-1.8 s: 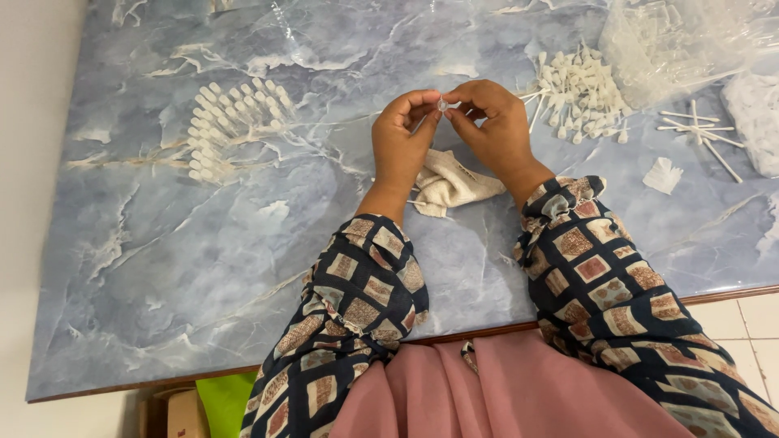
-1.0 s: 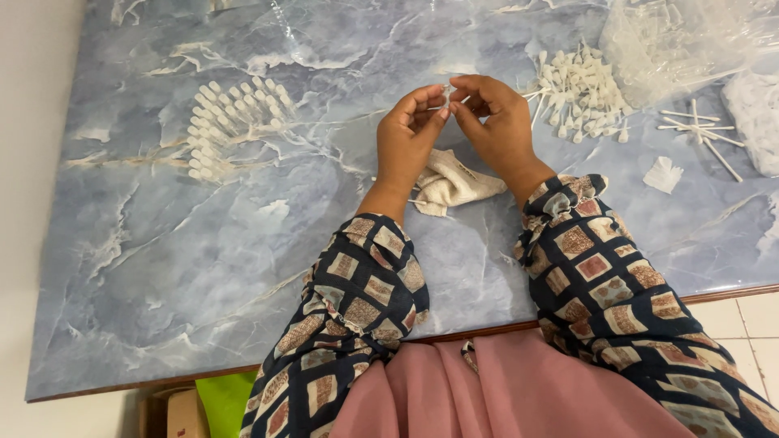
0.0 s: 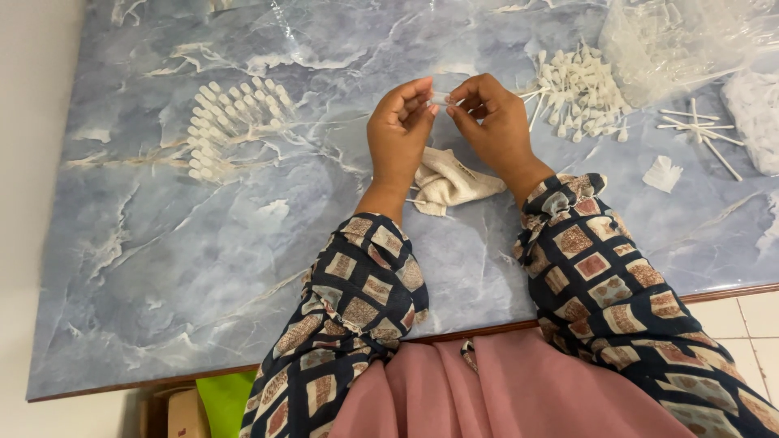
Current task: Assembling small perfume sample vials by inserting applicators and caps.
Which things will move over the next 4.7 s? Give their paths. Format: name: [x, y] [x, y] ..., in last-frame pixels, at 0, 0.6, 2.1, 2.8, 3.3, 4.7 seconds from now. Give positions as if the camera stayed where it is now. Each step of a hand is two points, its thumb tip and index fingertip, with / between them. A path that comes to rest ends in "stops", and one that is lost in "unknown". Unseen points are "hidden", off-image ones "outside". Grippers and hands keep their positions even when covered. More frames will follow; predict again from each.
small clear sample vial: [439, 99] [446, 97] [443, 102] [419, 92] [423, 95] [439, 103]
cream wiping cloth: [453, 181] [453, 181] [453, 181] [455, 180] [454, 147] [452, 137]
left hand: [435, 107]/[429, 82] [443, 110]/[434, 85] [442, 113]/[442, 93] [421, 98]/[413, 81] [428, 104]/[419, 80] [446, 110]/[442, 87]
right hand: [450, 108]/[457, 99] [454, 100]/[459, 83] [444, 108]/[449, 96] [441, 142]/[447, 143] [453, 114]/[469, 121] [454, 101]/[460, 102]

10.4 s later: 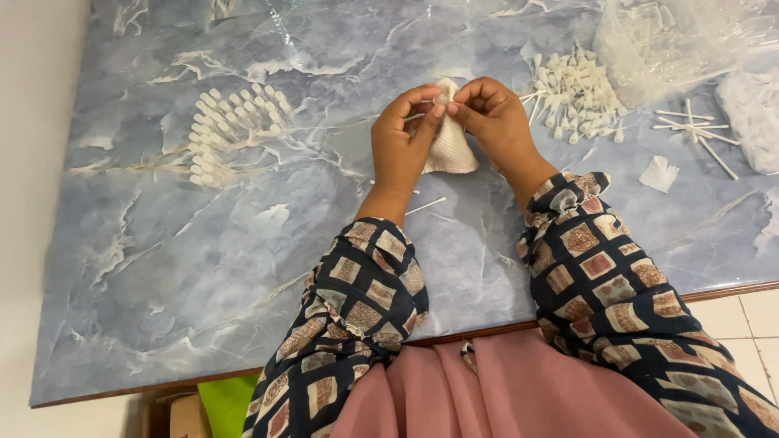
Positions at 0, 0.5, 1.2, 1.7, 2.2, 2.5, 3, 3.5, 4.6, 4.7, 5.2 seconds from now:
cream wiping cloth: [449, 140] [448, 141] [450, 173] stops
white applicator stick: [528, 96] [528, 96] [528, 96] [508, 104] [494, 110] [450, 133] [455, 98] [446, 102] [436, 107] stops
right hand: [448, 106]/[455, 102] [448, 109]/[447, 99] [436, 139]/[439, 134] [484, 108]/[478, 103] [518, 111]/[497, 107] [457, 134]/[451, 130] [477, 104]/[464, 88] [464, 107]/[449, 101] [459, 105]/[459, 108] stops

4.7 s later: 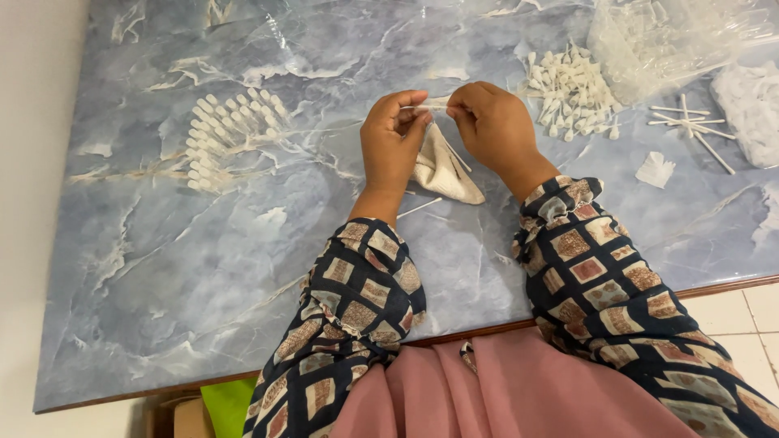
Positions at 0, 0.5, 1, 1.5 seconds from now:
right hand: [455, 107]/[454, 110] [456, 106]/[455, 111] [459, 100]/[458, 107] [470, 99]/[463, 109]

